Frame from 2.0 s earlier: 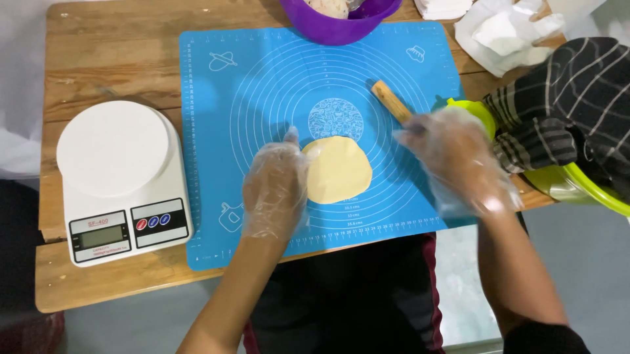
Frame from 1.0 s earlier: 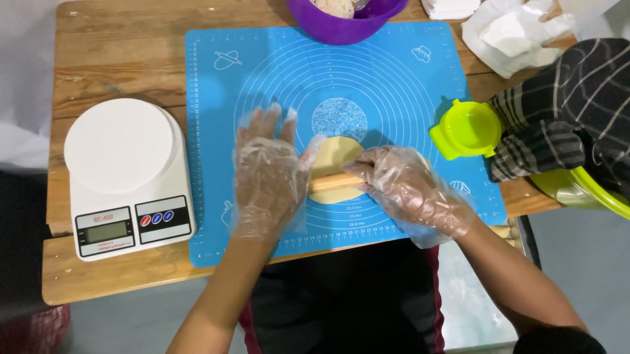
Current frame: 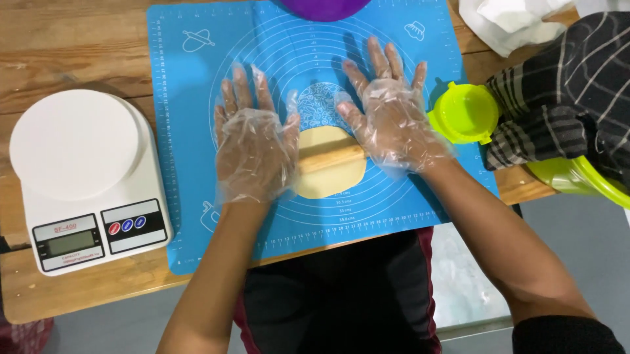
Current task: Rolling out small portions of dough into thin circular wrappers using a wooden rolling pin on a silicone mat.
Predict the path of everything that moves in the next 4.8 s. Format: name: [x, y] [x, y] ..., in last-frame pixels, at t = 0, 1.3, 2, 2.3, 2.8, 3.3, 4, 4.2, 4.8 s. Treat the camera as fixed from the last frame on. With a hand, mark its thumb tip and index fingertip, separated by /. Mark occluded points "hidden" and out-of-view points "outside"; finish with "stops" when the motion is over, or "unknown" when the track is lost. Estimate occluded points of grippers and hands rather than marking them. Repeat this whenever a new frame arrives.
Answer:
wooden rolling pin: [329, 159] [318, 131] [317, 134] [315, 125] [312, 121] [310, 117] [308, 108] [309, 109] [316, 124]
left hand: [294, 113]/[257, 71] [268, 59]/[224, 17] [283, 90]/[249, 50] [279, 84]/[246, 39] [277, 76]/[240, 33] [272, 68]/[232, 26] [260, 49]/[220, 14] [260, 49]/[218, 16] [282, 81]/[239, 40]
right hand: [339, 102]/[346, 63] [340, 40]/[350, 42] [324, 59]/[348, 88] [327, 49]/[340, 58] [326, 40]/[342, 60] [322, 34]/[346, 65] [314, 19]/[334, 45] [314, 21]/[334, 39] [333, 43]/[334, 41]

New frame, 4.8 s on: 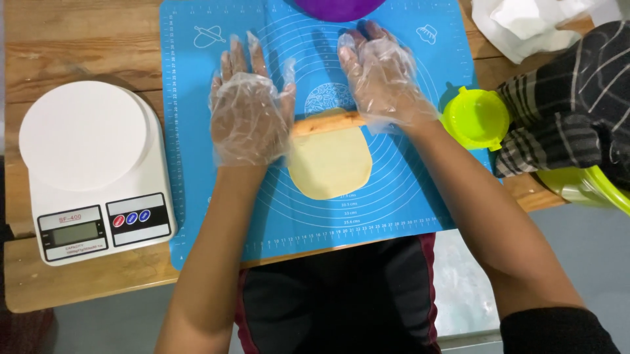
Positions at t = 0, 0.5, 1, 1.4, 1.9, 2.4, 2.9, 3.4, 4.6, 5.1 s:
wooden rolling pin: [325, 124] [326, 136] [327, 145] [324, 143] [327, 148] [331, 159] [332, 172] [334, 181] [344, 198] [347, 208]
left hand: [292, 80]/[251, 37] [294, 104]/[261, 62] [290, 126]/[264, 90] [276, 74]/[242, 48] [291, 100]/[254, 58] [296, 123]/[260, 84] [289, 144]/[261, 106] [299, 171]/[262, 135] [309, 203]/[282, 167] [327, 211]/[292, 178]
right hand: [345, 43]/[346, 41] [342, 68]/[356, 35] [347, 95]/[360, 54] [347, 66]/[360, 41] [347, 79]/[363, 45] [346, 101]/[363, 67] [353, 123]/[357, 82] [365, 140]/[363, 96] [426, 138]/[387, 119] [384, 189]/[393, 141]

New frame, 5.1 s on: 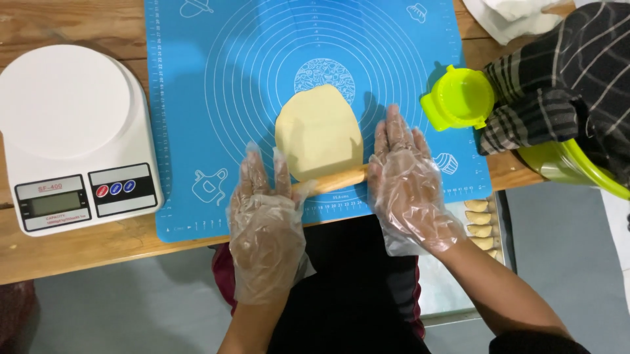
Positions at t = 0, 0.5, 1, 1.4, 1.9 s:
wooden rolling pin: [333, 182] [341, 196] [329, 161] [321, 131] [312, 111]
left hand: [313, 187]/[278, 151] [314, 213]/[286, 174] [299, 134]/[268, 103] [289, 70]/[245, 37] [262, 9]/outside
right hand: [369, 163]/[379, 116] [378, 189]/[395, 144] [352, 116]/[363, 77] [354, 59]/[371, 21] [336, 16]/[339, 32]

